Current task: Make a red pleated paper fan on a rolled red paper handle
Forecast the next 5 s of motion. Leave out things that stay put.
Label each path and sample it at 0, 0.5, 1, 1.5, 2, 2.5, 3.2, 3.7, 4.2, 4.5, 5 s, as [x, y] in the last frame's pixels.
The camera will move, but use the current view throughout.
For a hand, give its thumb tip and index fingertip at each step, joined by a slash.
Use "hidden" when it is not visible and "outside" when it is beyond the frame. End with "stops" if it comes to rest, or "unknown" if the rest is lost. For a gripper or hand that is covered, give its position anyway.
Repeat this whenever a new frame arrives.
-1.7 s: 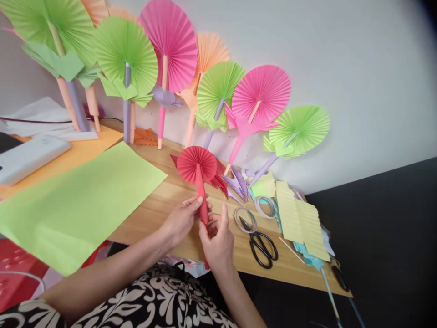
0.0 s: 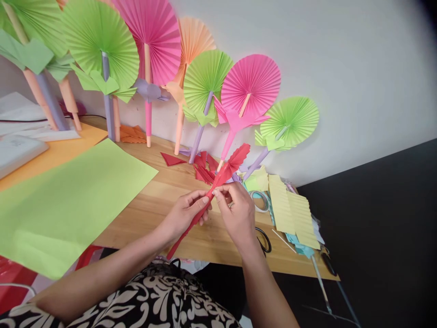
red pleated paper fan with rolled handle: [214, 187] [210, 184] [213, 187] [213, 188] [214, 191] [213, 190] [214, 189] [212, 188] [212, 191] [209, 190] [199, 187]
small white tape strip: hidden hidden hidden hidden [217, 187] [220, 192] [212, 196] [213, 192] [211, 195] [209, 193] [194, 188]
left hand: [212, 196]/[214, 200] [210, 193]/[210, 199] [211, 196]/[213, 201] [213, 196]/[212, 204] [214, 197]/[211, 207] [209, 193]/[210, 207] [215, 196]/[211, 204] [214, 195]/[208, 205] [213, 198]/[207, 209] [204, 195]/[206, 207] [190, 198]/[193, 190]
right hand: [218, 191]/[215, 194] [216, 200]/[214, 205] [216, 195]/[213, 199] [214, 194]/[211, 195] [214, 193]/[216, 186] [224, 196]/[221, 198] [216, 195]/[213, 195] [215, 194]/[214, 189] [221, 190]/[227, 176] [226, 197]/[227, 187] [193, 200]/[190, 191]

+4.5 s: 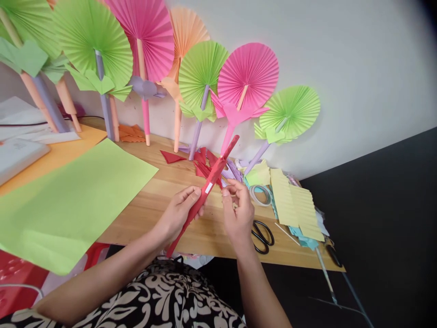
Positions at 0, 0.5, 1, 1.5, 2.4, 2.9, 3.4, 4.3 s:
red pleated paper fan with rolled handle: [208, 185] [199, 182] [190, 173] [188, 175] [206, 202] [185, 174] [196, 191] [205, 204]
small white tape strip: [208, 188] [193, 184] [189, 174] [184, 176] [209, 200] [186, 173] [195, 192] hidden
left hand: [203, 189]/[206, 202] [190, 194]/[193, 186] [176, 198]/[180, 181] [176, 201]/[177, 191] [205, 210]/[212, 210] [181, 181]/[186, 183] [194, 203]/[195, 197] [198, 219]/[204, 209]
right hand: [226, 191]/[226, 181] [192, 195]/[190, 187] [183, 173]/[185, 182] [180, 192]/[179, 195] [203, 220]/[198, 225] [212, 213]/[205, 210] [227, 213]/[225, 205] [204, 214]/[200, 218]

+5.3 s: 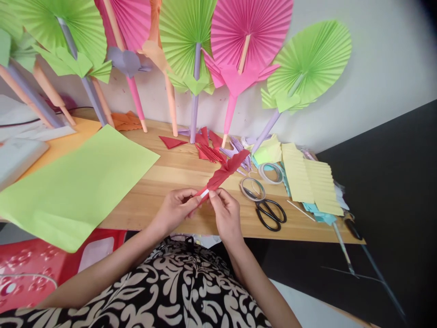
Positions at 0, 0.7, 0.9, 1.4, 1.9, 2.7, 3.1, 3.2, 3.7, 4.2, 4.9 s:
red pleated paper fan with rolled handle: [208, 190] [211, 183] [212, 183] [212, 181] [210, 173] [209, 178] [220, 195] [223, 197] [208, 189] [204, 152] [199, 157]
small white tape strip: [204, 193] [206, 184] [206, 184] [208, 183] hidden hidden hidden hidden [204, 190] [204, 150] [195, 155]
left hand: [206, 196]/[202, 206] [197, 196]/[202, 189] [197, 197]/[200, 192] [199, 196]/[200, 193] [199, 164]/[197, 165] [204, 182]/[201, 187] [185, 174]/[185, 164] [184, 173]/[185, 163] [194, 153]/[194, 154] [189, 142]/[197, 142] [197, 154]/[196, 155]
right hand: [211, 191]/[209, 202] [218, 192]/[210, 200] [213, 194]/[208, 199] [205, 186]/[205, 189] [209, 182]/[210, 186] [208, 184]/[208, 190] [220, 192]/[210, 194] [220, 195]/[211, 196] [218, 197]/[199, 197] [209, 185]/[206, 182] [214, 185]/[208, 179]

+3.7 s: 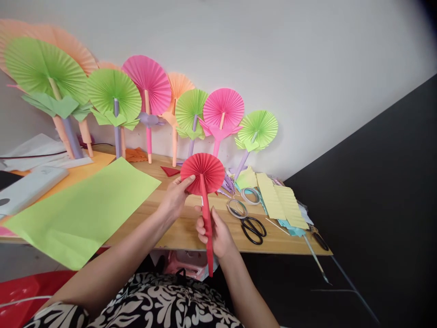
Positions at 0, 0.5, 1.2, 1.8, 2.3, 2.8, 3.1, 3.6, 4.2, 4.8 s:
red pleated paper fan with rolled handle: [205, 200] [200, 176] [197, 179] [201, 179] [202, 179] [202, 181] stops
small white tape strip: [202, 201] [200, 175] [194, 178] [202, 178] [206, 180] [206, 182] [206, 183] [206, 183] hidden hidden
left hand: [197, 174]/[196, 176] [192, 168]/[195, 169] [196, 176]/[194, 178] [200, 180]/[204, 186] [203, 185]/[205, 183] [205, 186]/[204, 187] stops
right hand: [211, 207]/[197, 209] [204, 200]/[201, 199] [208, 201]/[203, 198] [204, 199]/[199, 206] [208, 184]/[205, 182] [207, 185]/[205, 185] stops

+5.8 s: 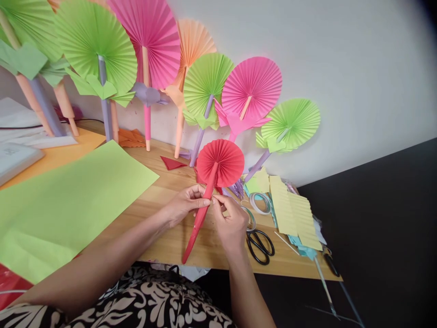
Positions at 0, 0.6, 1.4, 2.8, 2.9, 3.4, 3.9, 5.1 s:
red pleated paper fan with rolled handle: [208, 193] [208, 194] [200, 185] [193, 180] [194, 181] [199, 184] [202, 188] [210, 192]
folded red paper leaf: hidden hidden hidden [229, 195] [234, 195] [237, 179] [244, 194] [236, 188]
left hand: [213, 201]/[208, 198] [212, 202]/[210, 199] [200, 188]/[202, 190] [193, 175]/[205, 181] [194, 177]/[205, 181] [200, 182]/[205, 182] [204, 187]/[207, 189] [212, 197]/[216, 194]
right hand: [217, 199]/[211, 198] [216, 199]/[213, 201] [228, 265]/[222, 273] [225, 194]/[225, 195] [228, 192]/[229, 194] [233, 191]/[235, 189] [234, 199]/[234, 197] [217, 191]/[217, 190]

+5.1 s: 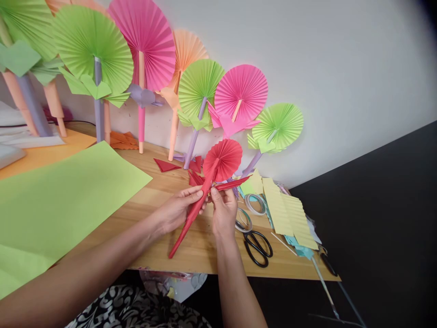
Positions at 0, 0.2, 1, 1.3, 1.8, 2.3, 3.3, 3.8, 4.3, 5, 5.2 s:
red pleated paper fan with rolled handle: [206, 189] [206, 189] [206, 190] [207, 190] [208, 190] [210, 190] [210, 197] [211, 191] [213, 189] [218, 193] [210, 196]
folded red paper leaf: [231, 184] [231, 186] [228, 182] [229, 182] [228, 185] [228, 184] [228, 182] [209, 175] [210, 173] [224, 179] [210, 183]
left hand: [208, 193]/[212, 191] [208, 193]/[212, 192] [208, 194]/[212, 197] [209, 195]/[213, 197] [210, 196]/[213, 193] [212, 201]/[214, 190] [214, 201]/[212, 213] [212, 200]/[211, 205] [213, 199]/[212, 202] [199, 181]/[203, 198] [187, 168]/[189, 178]
right hand: [212, 188]/[212, 187] [212, 188]/[213, 188] [212, 189]/[214, 190] [211, 189]/[215, 189] [212, 189]/[219, 183] [215, 190]/[216, 186] [214, 190]/[218, 182] [220, 192]/[236, 178] [233, 192]/[231, 182] [218, 194]/[215, 189] [213, 197]/[208, 190]

